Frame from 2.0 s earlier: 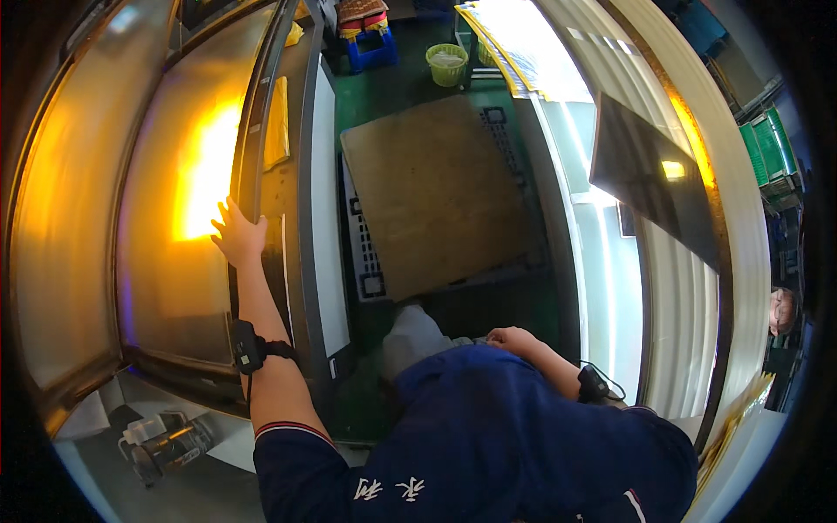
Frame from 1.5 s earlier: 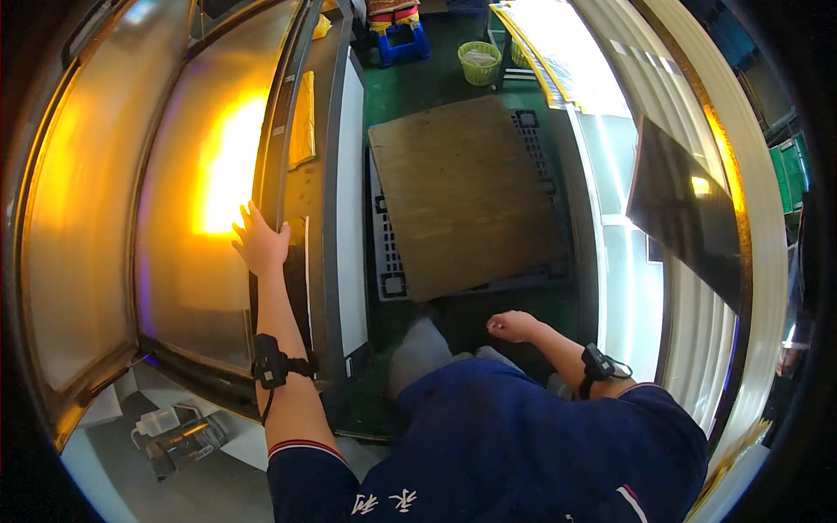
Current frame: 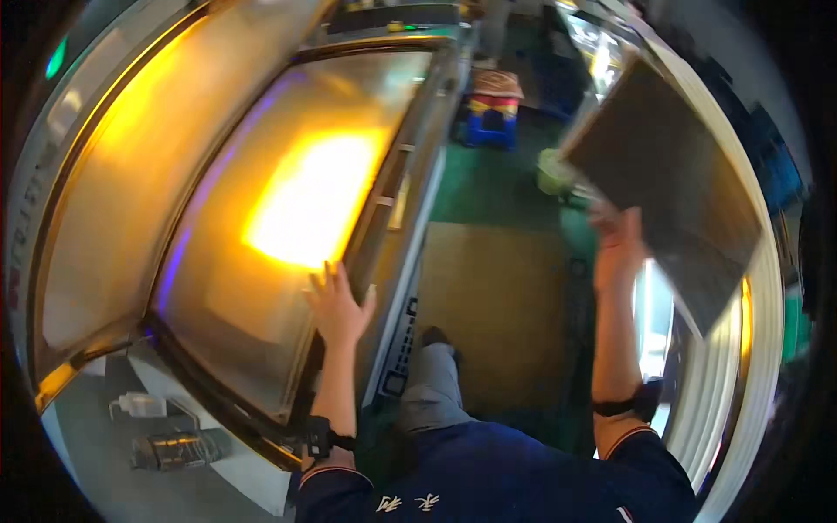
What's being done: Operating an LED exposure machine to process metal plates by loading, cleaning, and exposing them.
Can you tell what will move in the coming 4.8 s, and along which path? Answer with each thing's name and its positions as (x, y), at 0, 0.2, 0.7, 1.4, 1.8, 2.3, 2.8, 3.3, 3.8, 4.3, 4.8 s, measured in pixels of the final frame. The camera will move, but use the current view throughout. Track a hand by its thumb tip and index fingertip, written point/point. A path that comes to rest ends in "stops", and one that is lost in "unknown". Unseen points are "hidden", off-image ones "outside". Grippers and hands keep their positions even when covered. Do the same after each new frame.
dark metal plate with light border: (667, 190) (349, 178) (231, 251) (222, 247) stops
yellow squeegee: (399, 203) hidden hidden hidden hidden hidden hidden (537, 137) (380, 173) (233, 252) (204, 231)
framed clear lid with black handle: (131, 183) (131, 183) (131, 183) (292, 197) (302, 201) (312, 212) stops
left hand: (368, 293)/(335, 261) (334, 299)/(286, 286) (294, 276)/(273, 267) (396, 214)/(396, 189) (327, 227)/(296, 224) (328, 231)/(295, 232) unknown
right hand: (632, 215)/(607, 212) (371, 201)/(374, 216) outside (422, 176)/(421, 166) (436, 215)/(432, 207) (458, 225)/(445, 235) (448, 183)/(436, 178) (575, 156)/(572, 154) (432, 125)/(410, 126) (264, 195)/(245, 211) (228, 191)/(210, 201)

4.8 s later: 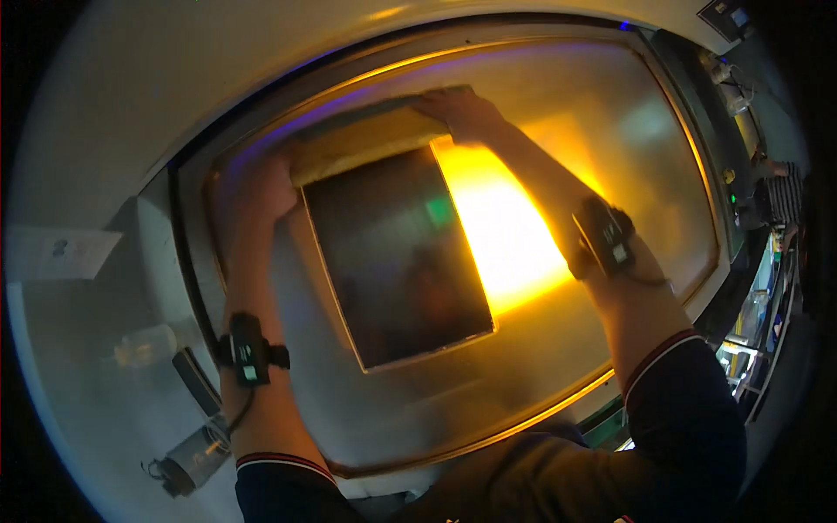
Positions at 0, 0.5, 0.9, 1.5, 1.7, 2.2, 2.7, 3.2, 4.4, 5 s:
yellow squeegee: (370, 137) (443, 352) (367, 111) (460, 369) (485, 391) (525, 334) (538, 337) (395, 339) (522, 340) (565, 295)
left hand: (281, 187)/(293, 148) (357, 387)/(361, 345) (284, 147)/(294, 117) (380, 391)/(388, 351) (409, 437)/(415, 404) (493, 424)/(485, 390) (489, 428)/(486, 393) (320, 379)/(323, 348) (465, 401)/(454, 364) (534, 410)/(502, 392)
right hand: (456, 126)/(416, 106) (522, 327)/(495, 310) (448, 92)/(405, 77) (536, 337)/(507, 315) (546, 387)/(523, 369) (714, 219)/(728, 208) (704, 220)/(712, 209) (596, 400)/(619, 374) (588, 330)/(577, 315) (612, 282)/(599, 270)

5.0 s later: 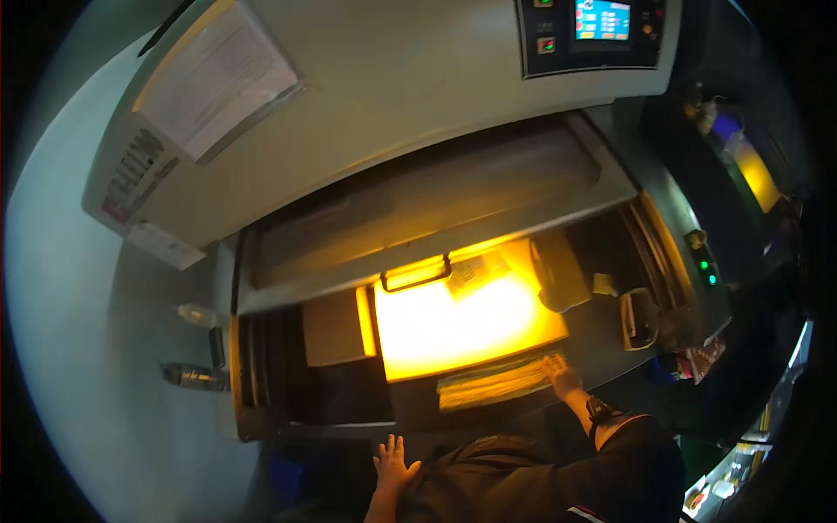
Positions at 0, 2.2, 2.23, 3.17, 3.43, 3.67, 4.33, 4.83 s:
framed clear lid with black handle: hidden (378, 289) (368, 292) (408, 233) stops
dark metal plate with light border: hidden hidden hidden (501, 396) (487, 412) (481, 384) (444, 401) (421, 424)
dark metal plate with light border: hidden (291, 409) (291, 409) (337, 383) (345, 378) (350, 375) (319, 339) (401, 463)
left hand: (421, 463)/(397, 437) (173, 432)/(177, 384) (179, 431)/(181, 385) (326, 381)/(321, 378) (319, 382)/(315, 380) (314, 378)/(308, 379) (287, 354)/(288, 362) (351, 428)/(356, 423)
right hand: (554, 375)/(539, 363) (510, 334)/(524, 315) (513, 332)/(527, 314) (531, 412)/(543, 406) (495, 430)/(501, 426) (476, 439)/(484, 436) (449, 462)/(462, 453) (435, 474)/(452, 465)

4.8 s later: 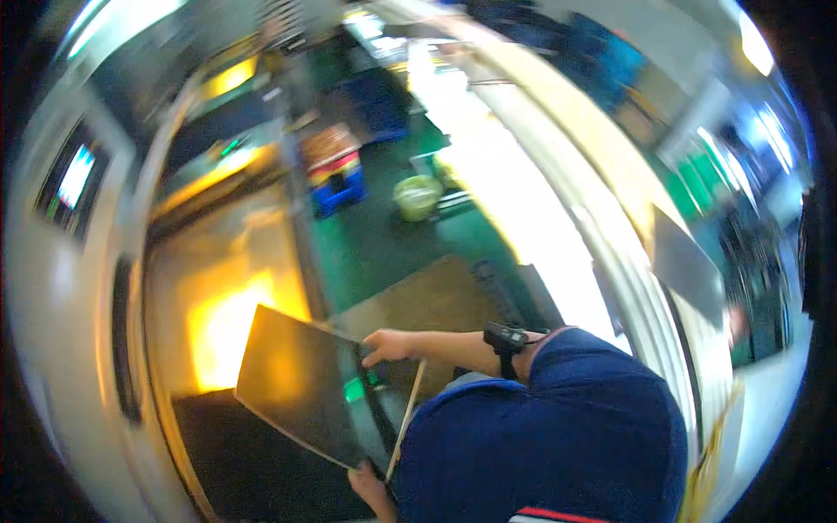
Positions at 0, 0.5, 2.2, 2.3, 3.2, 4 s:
dark metal plate with light border: (311, 386) (588, 284) hidden hidden hidden hidden
dark metal plate with light border: (687, 265) (687, 265) (247, 349) (252, 342) (248, 333) hidden
left hand: (363, 464)/(362, 461) (331, 457)/(308, 457) (348, 461)/(328, 460) (344, 461)/(325, 460) (408, 411)/(392, 432) (382, 509)/outside
right hand: (369, 366)/(367, 353) (583, 322)/(588, 316) (290, 305)/(296, 304) (297, 300)/(287, 299) (279, 323)/(261, 322) (317, 331)/(293, 319)

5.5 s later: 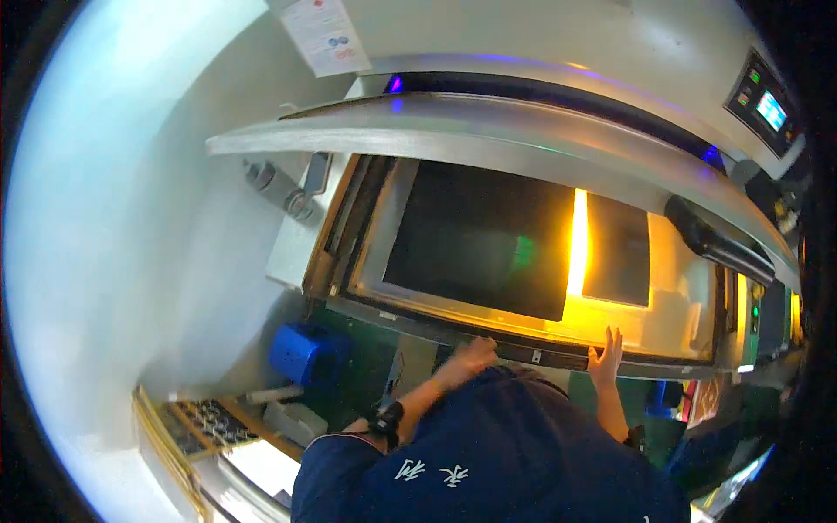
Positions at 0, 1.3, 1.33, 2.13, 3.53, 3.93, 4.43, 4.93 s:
large black sheet: (481, 242) (477, 254) (478, 257) hidden (514, 292) stops
left hand: (486, 371)/(493, 353) (400, 275)/(394, 262) (400, 274)/(395, 262) (413, 289)/(415, 281) (438, 421)/(444, 413) (436, 420)/(443, 413) (467, 365)/(471, 356) (471, 367)/(472, 365)
right hand: (592, 351)/(608, 326) (546, 317)/(561, 304) (544, 316)/(561, 304) (537, 331)/(561, 319) (386, 482)/(397, 484) (400, 465)/(411, 464) (415, 447)/(427, 445) (422, 442)/(435, 439)

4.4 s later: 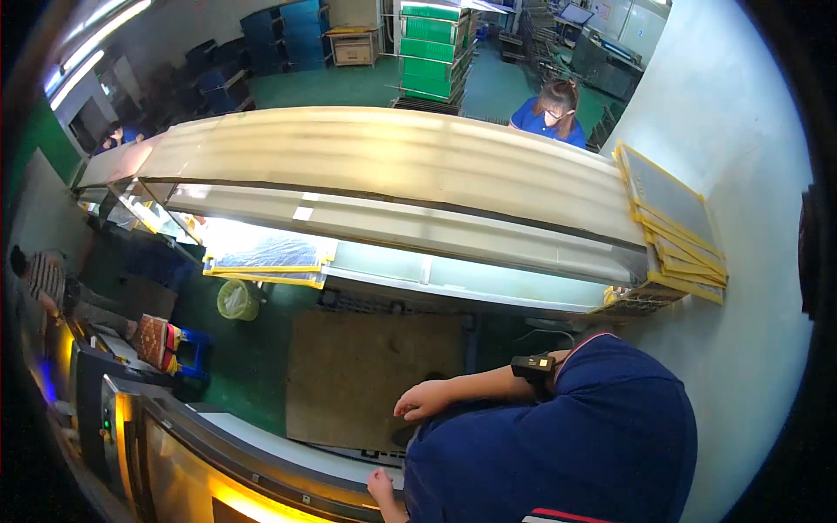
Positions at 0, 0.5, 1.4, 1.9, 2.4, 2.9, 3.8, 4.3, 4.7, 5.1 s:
dark metal plate with light border: hidden hidden (470, 60) (535, 185) (325, 281) outside outside outside stops
left hand: (381, 468)/(379, 473) (377, 466)/(377, 464) (424, 309)/(421, 297) (573, 249)/(573, 256) (348, 376)/(340, 362) outside outside outside outside outside
right hand: (409, 420)/(399, 416) (401, 430)/(390, 428) (455, 361)/(446, 359) (475, 343)/(466, 336) (445, 373)/(437, 372) (325, 461)/(318, 464) outside (301, 451)/(291, 451) (309, 453)/(306, 460) (258, 443)/(253, 446)

